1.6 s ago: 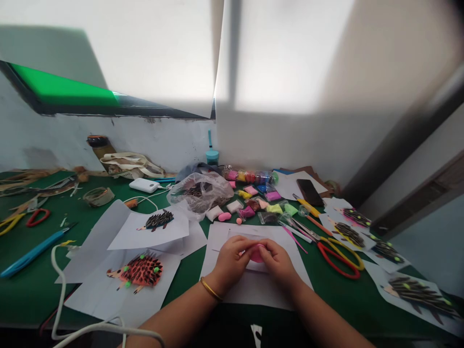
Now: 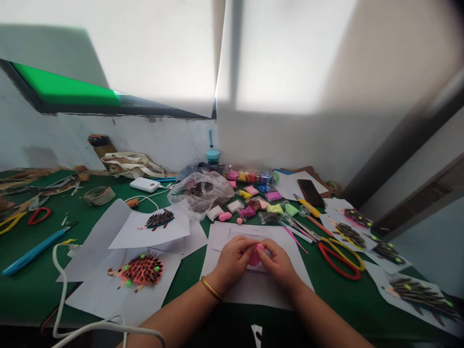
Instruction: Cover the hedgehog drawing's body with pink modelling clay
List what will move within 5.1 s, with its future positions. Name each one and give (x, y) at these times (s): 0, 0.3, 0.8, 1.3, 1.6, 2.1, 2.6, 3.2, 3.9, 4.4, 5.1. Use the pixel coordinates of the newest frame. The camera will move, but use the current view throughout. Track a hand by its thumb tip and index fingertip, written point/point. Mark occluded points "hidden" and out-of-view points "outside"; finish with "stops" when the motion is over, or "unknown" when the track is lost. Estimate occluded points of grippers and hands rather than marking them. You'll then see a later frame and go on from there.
left hand: (255, 248)/(262, 244) (255, 247)/(261, 246) (252, 243)/(255, 239) (253, 246)/(256, 237) (252, 245)/(254, 237) (254, 248)/(253, 238) (253, 248)/(255, 244) (255, 247)/(258, 247) (256, 248)/(258, 240) (257, 248)/(255, 246) (254, 246)/(255, 239)

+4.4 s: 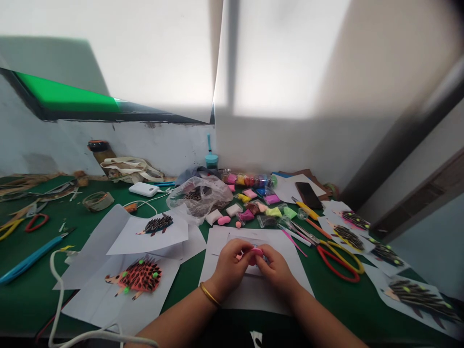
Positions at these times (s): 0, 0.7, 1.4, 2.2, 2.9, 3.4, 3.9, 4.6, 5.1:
left hand: (256, 252)/(254, 251) (253, 250)/(254, 243) (255, 252)/(255, 246) (250, 247)/(251, 247) (253, 252)/(256, 247) (253, 252)/(253, 247) (254, 251)/(254, 249) (252, 251)/(251, 240) (251, 249)/(251, 243)
right hand: (254, 255)/(251, 260) (254, 254)/(250, 258) (253, 255)/(249, 259) (252, 257)/(250, 259) (256, 253)/(254, 259) (255, 253)/(253, 258) (256, 253)/(254, 257) (257, 251)/(254, 253) (260, 248)/(257, 253)

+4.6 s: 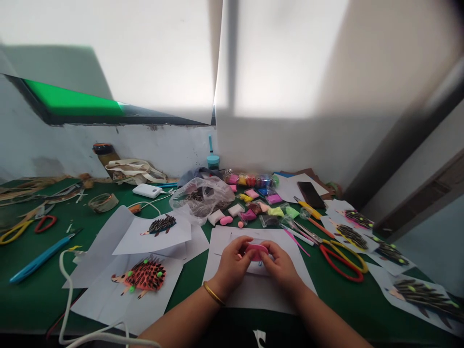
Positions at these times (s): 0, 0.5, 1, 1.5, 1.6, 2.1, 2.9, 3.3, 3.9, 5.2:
left hand: (254, 250)/(253, 240) (252, 248)/(253, 242) (251, 246)/(252, 240) (251, 246)/(254, 243) (254, 248)/(255, 237) (255, 249)/(257, 252) (248, 244)/(253, 242) (249, 244)/(253, 241) (251, 245)/(254, 247) (254, 248)/(254, 254)

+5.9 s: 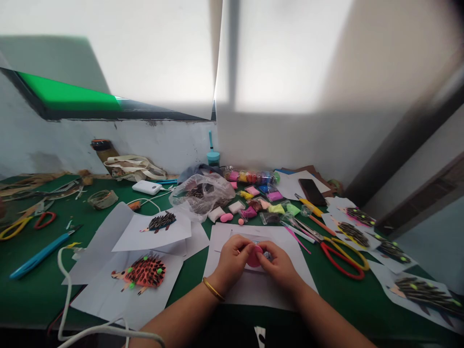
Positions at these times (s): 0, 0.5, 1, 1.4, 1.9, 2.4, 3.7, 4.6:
left hand: (254, 245)/(256, 250) (249, 240)/(252, 241) stops

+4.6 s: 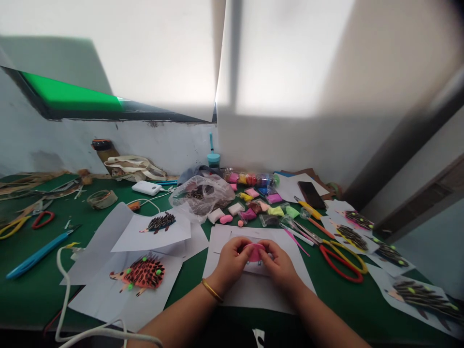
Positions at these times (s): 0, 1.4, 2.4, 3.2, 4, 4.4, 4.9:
left hand: (253, 247)/(253, 245) (245, 268)/(244, 242) (245, 268)/(243, 240) (246, 269)/(246, 250) (247, 269)/(249, 253) stops

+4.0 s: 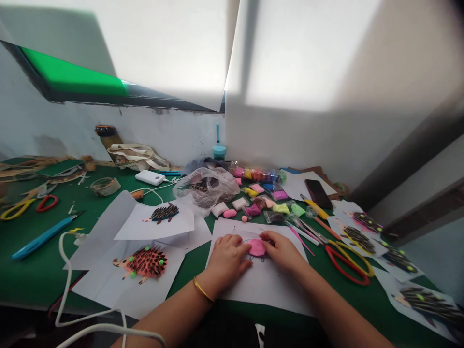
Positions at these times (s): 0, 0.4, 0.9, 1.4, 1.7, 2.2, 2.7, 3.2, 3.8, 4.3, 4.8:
left hand: (250, 264)/(253, 248) (250, 265)/(252, 249) (250, 264)/(252, 249) (250, 265)/(252, 249) (250, 264)/(251, 249) (250, 264)/(252, 245) (247, 263)/(244, 231) stops
right hand: (265, 243)/(259, 238) (262, 245)/(259, 238) (262, 246)/(258, 236) (265, 243)/(258, 237) (261, 249)/(254, 245) (261, 249)/(254, 242) (258, 257)/(249, 253) (257, 259)/(247, 254) (256, 258)/(248, 254) (256, 257)/(247, 253) (255, 254)/(248, 248)

